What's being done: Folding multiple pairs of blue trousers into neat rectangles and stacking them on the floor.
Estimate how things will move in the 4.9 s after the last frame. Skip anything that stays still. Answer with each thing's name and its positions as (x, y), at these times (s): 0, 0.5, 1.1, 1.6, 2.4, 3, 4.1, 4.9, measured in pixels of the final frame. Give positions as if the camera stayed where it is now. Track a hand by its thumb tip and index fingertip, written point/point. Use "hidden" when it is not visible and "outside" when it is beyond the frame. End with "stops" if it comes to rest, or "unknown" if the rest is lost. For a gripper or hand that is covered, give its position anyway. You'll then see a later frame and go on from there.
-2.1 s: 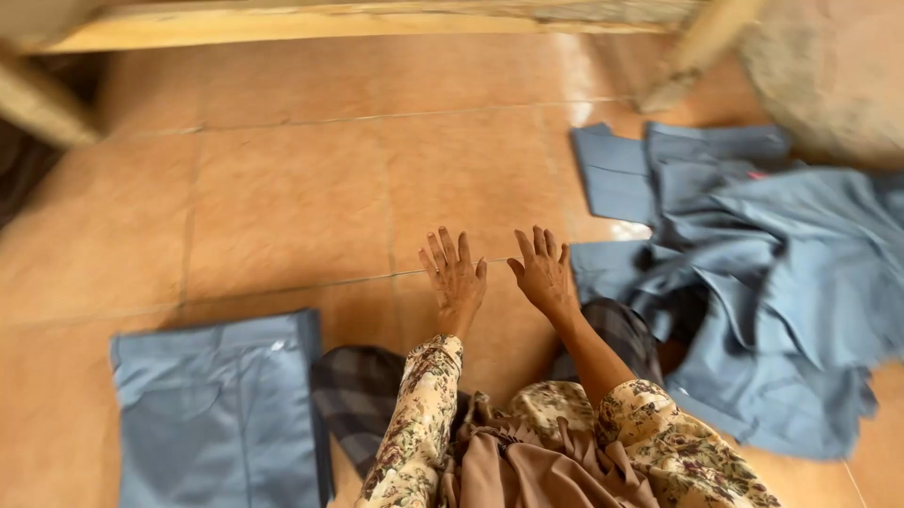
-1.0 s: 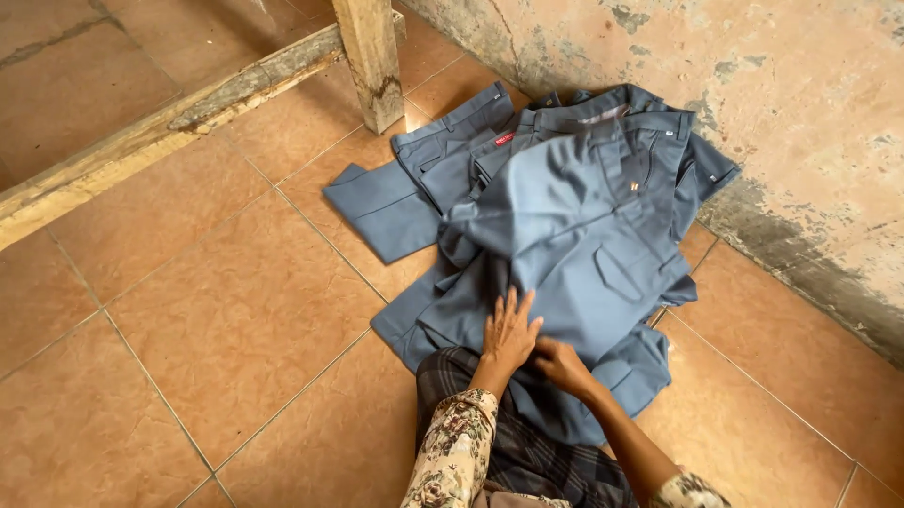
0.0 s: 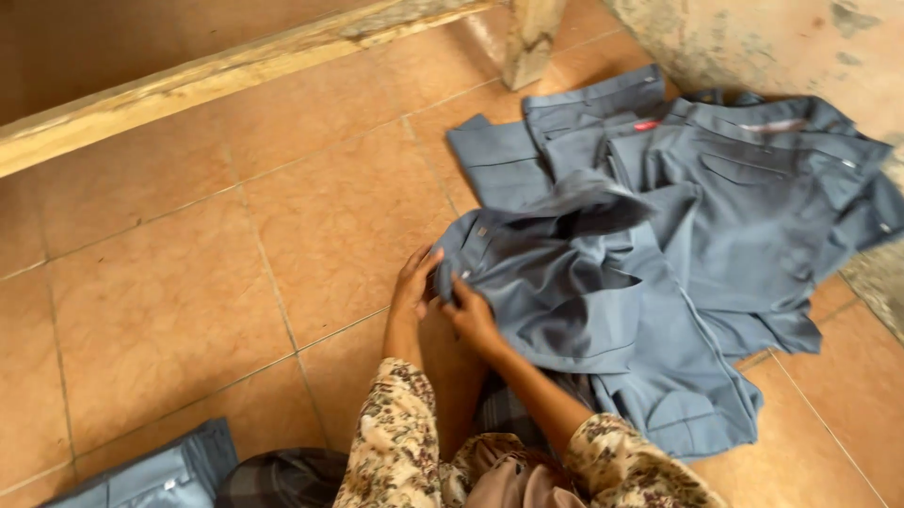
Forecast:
blue trousers: (558, 282) (440, 286) (418, 283) (368, 327) (324, 371) (303, 399) (296, 314) (269, 333)
left hand: (443, 248)/(431, 242) (313, 363)/(306, 349) (345, 340)/(326, 329) (275, 336)/(255, 310) (220, 385)/(211, 372) (171, 435)/(171, 420) (191, 374)/(199, 375) (312, 307)/(326, 321)
right hand: (441, 308)/(451, 275) (374, 302)/(358, 299) (361, 270)/(361, 264) (315, 334)/(314, 328) (421, 280)/(415, 285) (430, 314)/(415, 306) (423, 323)/(414, 314) (386, 332)/(358, 325)

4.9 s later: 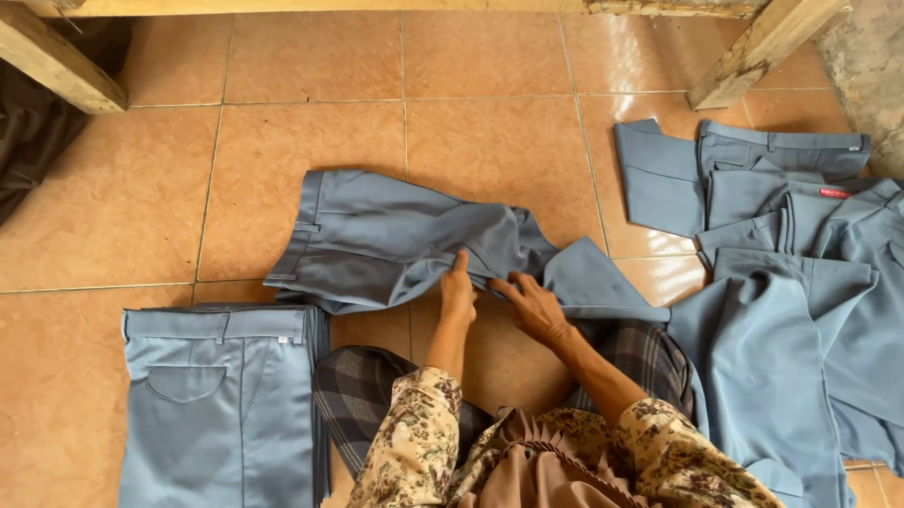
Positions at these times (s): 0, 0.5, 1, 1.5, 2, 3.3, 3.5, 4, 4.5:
blue trousers: (445, 251) (430, 213) (383, 254) (388, 273) (411, 269) (418, 270) (423, 268) (417, 272) (487, 251)
left hand: (463, 245)/(458, 263) (355, 192)/(374, 192) (232, 251)/(254, 242) (372, 288)/(352, 273) (481, 352)/(473, 327) (400, 288)/(391, 298) (394, 285)/(384, 291) (395, 294)/(373, 308) (470, 302)/(448, 278)
right hand: (513, 296)/(494, 278) (587, 254)/(578, 231) (518, 331)/(506, 326) (522, 311)/(532, 283) (574, 266)/(594, 242) (570, 290)/(577, 268) (576, 282)/(586, 259) (543, 294)/(567, 291) (695, 259)/(702, 245)

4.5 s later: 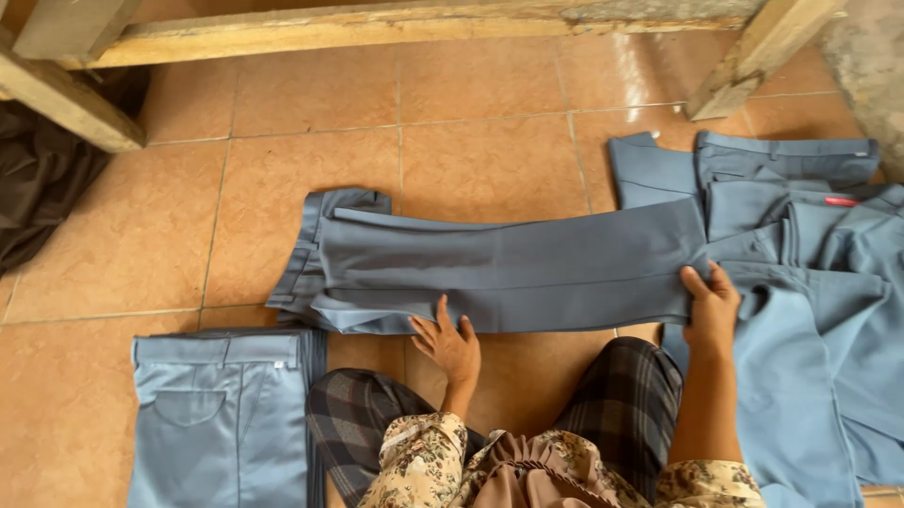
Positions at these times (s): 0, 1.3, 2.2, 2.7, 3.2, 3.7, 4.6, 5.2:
blue trousers: (480, 271) (455, 269) (487, 262) (491, 287) (483, 288) (479, 294) (443, 292) (452, 277)
left hand: (465, 321)/(443, 298) (465, 274)/(481, 279) (506, 324)/(503, 298) (417, 291)/(436, 304) (430, 329)/(397, 321) (452, 331)/(441, 330) (492, 330)/(485, 327) (456, 337)/(457, 350)
right hand: (687, 272)/(694, 258) (550, 256)/(551, 236) (630, 240)/(631, 231) (478, 294)/(473, 277) (508, 357)/(517, 315) (526, 365)/(519, 314) (521, 337)/(533, 321) (531, 336)/(533, 337)

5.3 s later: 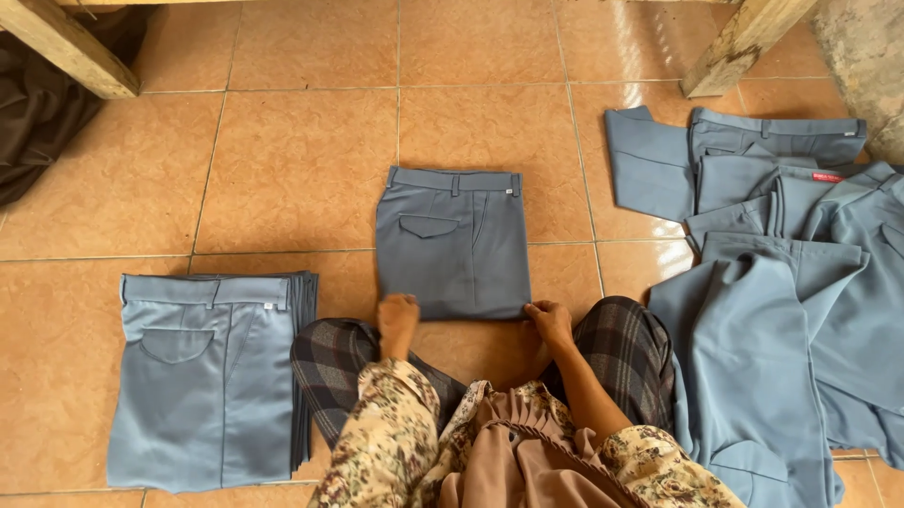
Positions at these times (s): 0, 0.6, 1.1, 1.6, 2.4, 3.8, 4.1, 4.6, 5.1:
blue trousers: (452, 244) (458, 244) (458, 241) (451, 257) (364, 271) (205, 372) stops
left hand: (420, 303)/(411, 309) (393, 295)/(385, 293) (369, 285)/(355, 282) (451, 309)/(429, 320) (319, 315)/(301, 302) (235, 344)/(185, 339) (331, 284)/(293, 267) (519, 257)/(502, 227) (684, 319)/(694, 295)
right hand: (524, 307)/(527, 308) (530, 300)/(535, 302) (529, 305)/(533, 306) (496, 333)/(499, 327) (434, 194)/(442, 184) (264, 320)/(249, 286) (359, 272)/(357, 238) (545, 256)/(563, 230) (723, 326)/(755, 312)

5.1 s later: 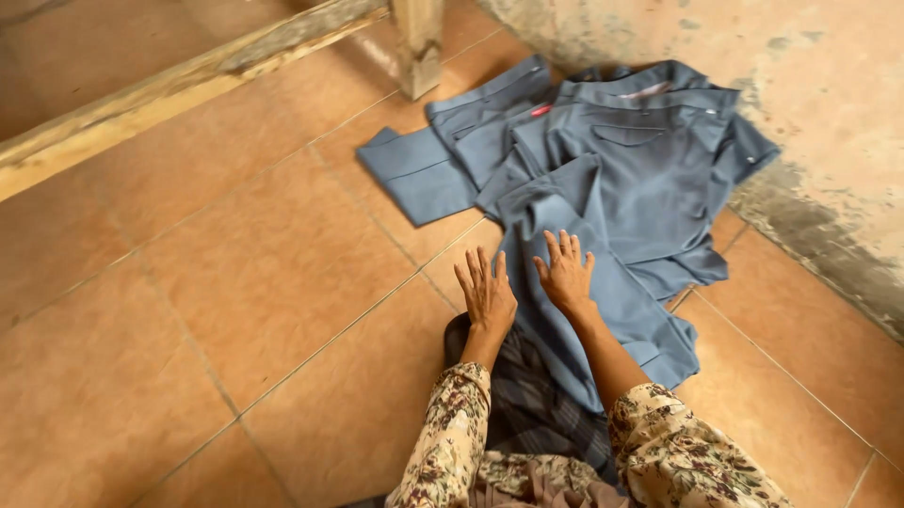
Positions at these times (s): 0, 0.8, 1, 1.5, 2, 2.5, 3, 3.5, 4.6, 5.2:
blue trousers: (593, 289) (572, 269) (556, 244) (478, 256) (471, 255) (432, 287) (364, 325) (276, 371) (220, 397) (278, 382)
left hand: (503, 279)/(497, 254) (535, 287)/(531, 275) (512, 269)/(510, 266) (382, 329)/(405, 330) (408, 334)/(397, 330) (351, 357)/(360, 357) (196, 429)/(220, 445) (245, 428)/(281, 436) outside (245, 417)/(213, 417)
right hand: (534, 260)/(546, 234) (590, 262)/(597, 253) (604, 184)/(600, 180) (460, 237)/(456, 216) (426, 263)/(416, 260) (364, 369)/(366, 367) (385, 376)/(361, 355) (305, 397)/(299, 396) (395, 293)/(400, 300) (414, 317)/(437, 286)

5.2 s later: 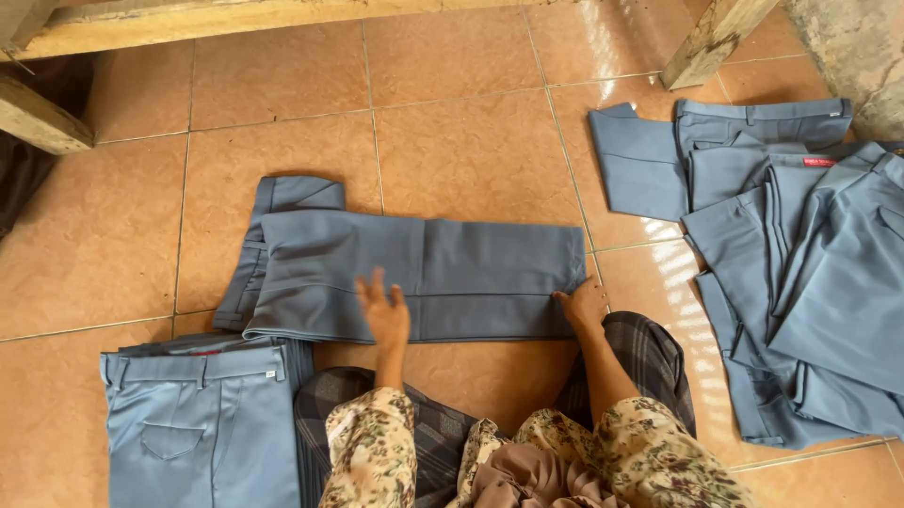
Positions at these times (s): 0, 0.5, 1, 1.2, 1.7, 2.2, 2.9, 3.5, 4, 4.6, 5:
blue trousers: (417, 275) (411, 274) (435, 268) (414, 266) (394, 277) (406, 268) (471, 285) (466, 284) (414, 300) (434, 284) (436, 293)
left hand: (393, 287)/(373, 271) (447, 312)/(436, 297) (585, 310)/(580, 305) (505, 289)/(509, 281) (411, 301)/(401, 294) (416, 310)/(415, 284) (529, 393)/(517, 383) (392, 317)/(359, 331) (382, 317)/(359, 320) (481, 337)/(485, 372) (423, 343)/(429, 342)
right hand: (556, 291)/(591, 277) (575, 266)/(584, 254) (601, 213)/(648, 174) (505, 241)/(542, 193) (553, 287)/(571, 264) (570, 275)/(576, 253) (443, 275)/(451, 229) (456, 385)/(459, 333) (465, 377)/(455, 329) (479, 343)/(475, 334) (478, 335)/(481, 330)

